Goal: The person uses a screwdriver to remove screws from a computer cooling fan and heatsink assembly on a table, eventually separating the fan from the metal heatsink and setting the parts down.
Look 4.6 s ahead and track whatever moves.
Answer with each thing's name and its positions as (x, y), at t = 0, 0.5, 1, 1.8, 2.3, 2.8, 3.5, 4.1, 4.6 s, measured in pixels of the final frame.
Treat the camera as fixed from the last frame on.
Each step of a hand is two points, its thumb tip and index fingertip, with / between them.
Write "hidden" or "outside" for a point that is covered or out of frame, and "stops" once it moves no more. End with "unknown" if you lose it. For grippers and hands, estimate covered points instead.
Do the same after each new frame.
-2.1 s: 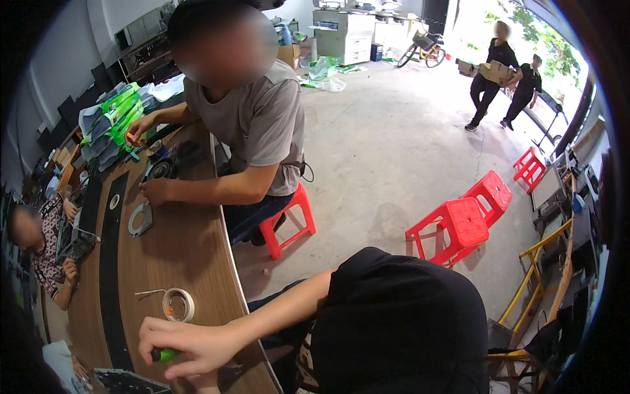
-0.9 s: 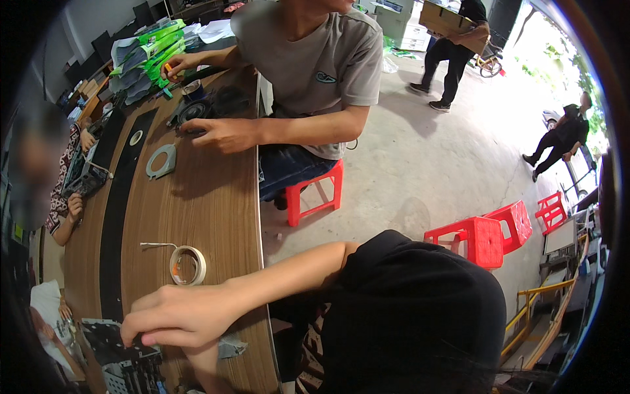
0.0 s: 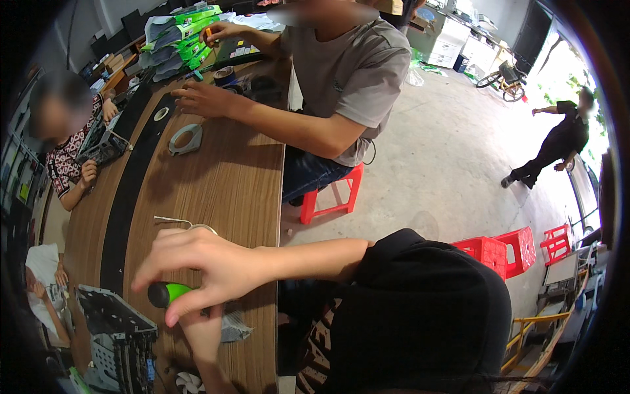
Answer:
green-handled screwdriver: (175, 295) (169, 285) (172, 294) (176, 279) (171, 294) (179, 310) (178, 313) (183, 304) (207, 231)
left hand: (214, 293)/(206, 288) (219, 288)/(205, 281) (208, 297)/(197, 289) (214, 289)/(205, 288) (217, 286)/(208, 274) (228, 283)/(213, 282) (222, 280)/(215, 277) (220, 284)/(209, 286) (214, 292)/(208, 282)
right hand: (175, 321)/(148, 290) (170, 308)/(148, 284) (186, 317)/(156, 297) (182, 311)/(158, 269) (168, 287)/(140, 258) (190, 328)/(139, 267) (180, 329)/(129, 268) (167, 331)/(108, 263) (187, 212)/(161, 183)

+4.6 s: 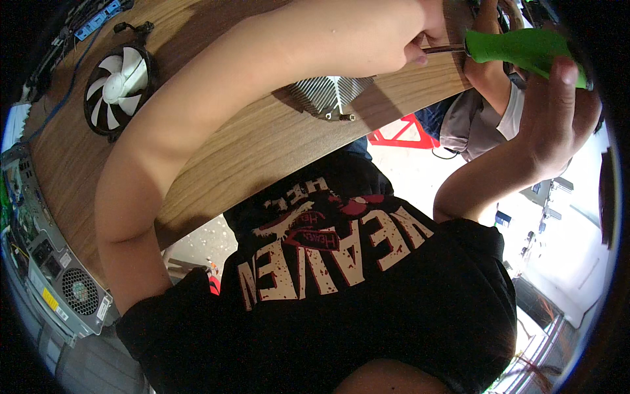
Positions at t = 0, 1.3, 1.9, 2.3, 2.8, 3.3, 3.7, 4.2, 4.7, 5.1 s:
green-handled screwdriver: (492, 46) (491, 43) (499, 58) (478, 40) (491, 48) (547, 111) (510, 147) (425, 106) (369, 113) (370, 112)
finned aluminum heatsink: (329, 88) (323, 81) (327, 82) (319, 74) (313, 71) (324, 76) (339, 88) (329, 34) (332, 27) (288, 38)
left hand: (413, 50)/(419, 37) (427, 57)/(433, 46) (432, 62)/(442, 44) (366, 44)/(391, 13) (318, 74)/(329, 39) (330, 85)/(347, 42) (331, 85)/(354, 43) (309, 30)/(344, 11) (321, 63)/outside (290, 54)/(273, 2)

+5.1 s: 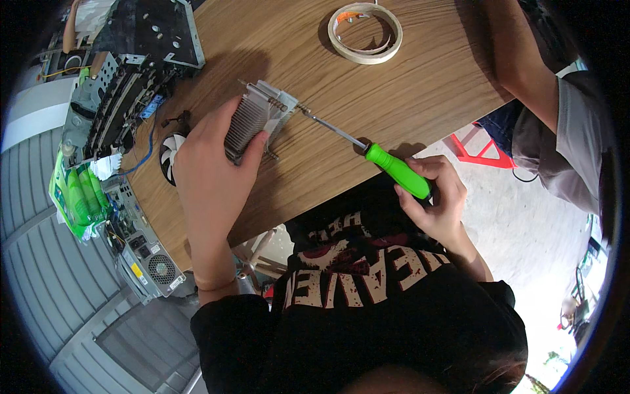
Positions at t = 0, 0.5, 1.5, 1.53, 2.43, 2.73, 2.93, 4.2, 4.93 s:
green-handled screwdriver: (376, 155) (385, 161) (380, 158) (380, 158) (368, 168) (370, 165) (374, 165) (476, 135) (443, 103)
finned aluminum heatsink: (258, 123) (254, 121) (255, 122) (255, 123) (253, 126) (254, 127) (259, 128) (290, 134) (322, 162)
left hand: (263, 135)/(236, 100) (259, 134)/(235, 100) (259, 137)/(233, 102) (259, 137)/(234, 102) (253, 141)/(226, 109) (259, 143)/(229, 112) (258, 148)/(240, 114) (259, 162)/(295, 135) (319, 182)/(344, 186)
right hand: (400, 186)/(415, 170) (403, 191)/(421, 177) (399, 185)/(417, 173) (399, 185)/(417, 172) (384, 213)/(394, 171) (396, 204)/(398, 172) (406, 188)/(396, 175) (483, 178)/(444, 149) (375, 150)/(409, 133)

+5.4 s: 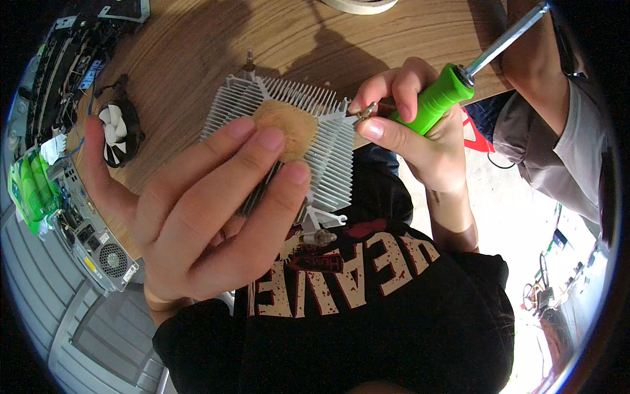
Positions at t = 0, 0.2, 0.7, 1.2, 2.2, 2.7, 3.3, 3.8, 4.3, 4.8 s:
green-handled screwdriver: (454, 83) (449, 81) (451, 74) (430, 60) (425, 68) (416, 69) (395, 69) (403, 69) (413, 83) (407, 82)
finned aluminum heatsink: (281, 148) (285, 152) (289, 160) (286, 169) (290, 184) (283, 187) (275, 190) (279, 190) (275, 194) (278, 196)
left hand: (261, 174)/(285, 178) (252, 178)/(284, 182) (224, 198)/(263, 155) (227, 210)/(263, 173) (234, 223)/(265, 185) (220, 213)/(238, 177) (247, 206)/(239, 172) (242, 209)/(246, 173) (238, 216)/(240, 174) (232, 231)/(242, 182)
right hand: (356, 136)/(404, 116) (363, 136)/(408, 119) (370, 121)/(410, 108) (351, 133)/(391, 100) (359, 160)/(392, 112) (359, 134)/(389, 113) (365, 149)/(386, 116) (350, 162)/(378, 121) (352, 150)/(381, 123) (359, 147)/(383, 120)

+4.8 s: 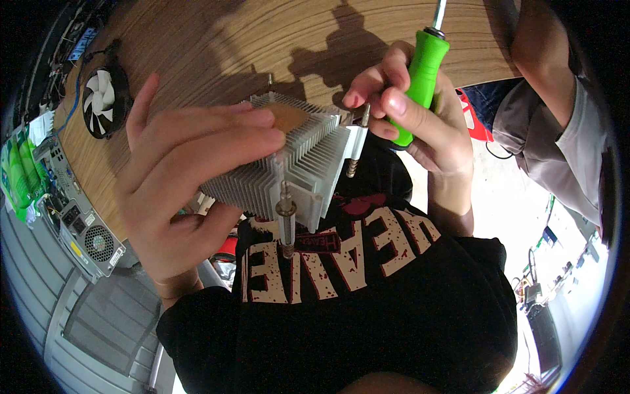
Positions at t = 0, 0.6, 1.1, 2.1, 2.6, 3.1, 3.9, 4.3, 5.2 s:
green-handled screwdriver: (431, 46) (435, 49) (467, 50) (458, 8) (459, 3) (453, 18) (483, 35) stops
finned aluminum heatsink: (285, 159) (285, 157) (284, 149) (291, 146) (307, 134) (321, 135) (288, 50) (268, 36) (265, 24)
left hand: (229, 199)/(244, 140) (233, 193)/(250, 138) (237, 166)/(263, 119) (258, 150)/(287, 107) (269, 149)/(301, 96) (277, 148)/(318, 98) (271, 52)/outside (255, 18)/(256, 3) (269, 97)/outside
right hand: (378, 107)/(402, 84) (358, 120)/(397, 87) (381, 93)/(421, 78) (332, 141)/(405, 49) (346, 101)/(402, 48) (397, 78)/(422, 58) (457, 43)/(459, 47) (454, 42)/(454, 44) (459, 40)/(457, 44)

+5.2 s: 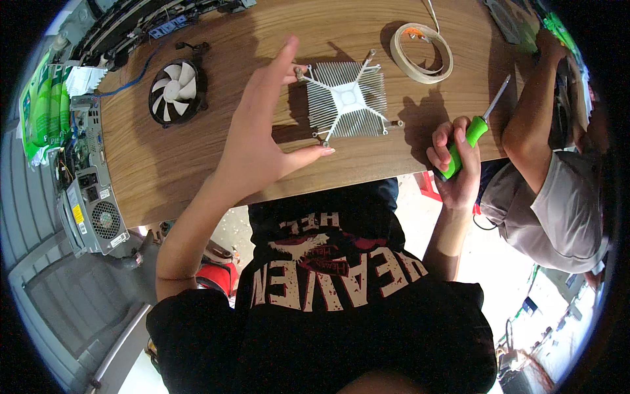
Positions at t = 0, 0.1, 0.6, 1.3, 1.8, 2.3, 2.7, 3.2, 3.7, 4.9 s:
green-handled screwdriver: (477, 127) (478, 127) (473, 124) (390, 146) (400, 167) (371, 159) (437, 132) (461, 170) (449, 151) (423, 154)
finned aluminum heatsink: (346, 98) (346, 97) (332, 88) (327, 88) (329, 88) (332, 85) (318, 75) (319, 67) (319, 68) (296, 79)
left hand: (327, 149)/(298, 42) (327, 147)/(295, 44) (311, 139)/(286, 57) (321, 142)/(284, 48) (324, 140)/(291, 50) (327, 137)/(293, 50) (318, 121)/(258, 39) (313, 115)/(262, 44) (316, 118)/(271, 47) (280, 119)/(249, 62)
right hand: (461, 131)/(458, 134) (460, 130)/(459, 132) (459, 140)/(457, 132) (385, 180)/(402, 138) (387, 196)/(404, 162) (371, 190)/(383, 149) (423, 197)/(452, 135) (448, 257)/(484, 171) (449, 217)/(452, 175) (422, 163)/(421, 155)

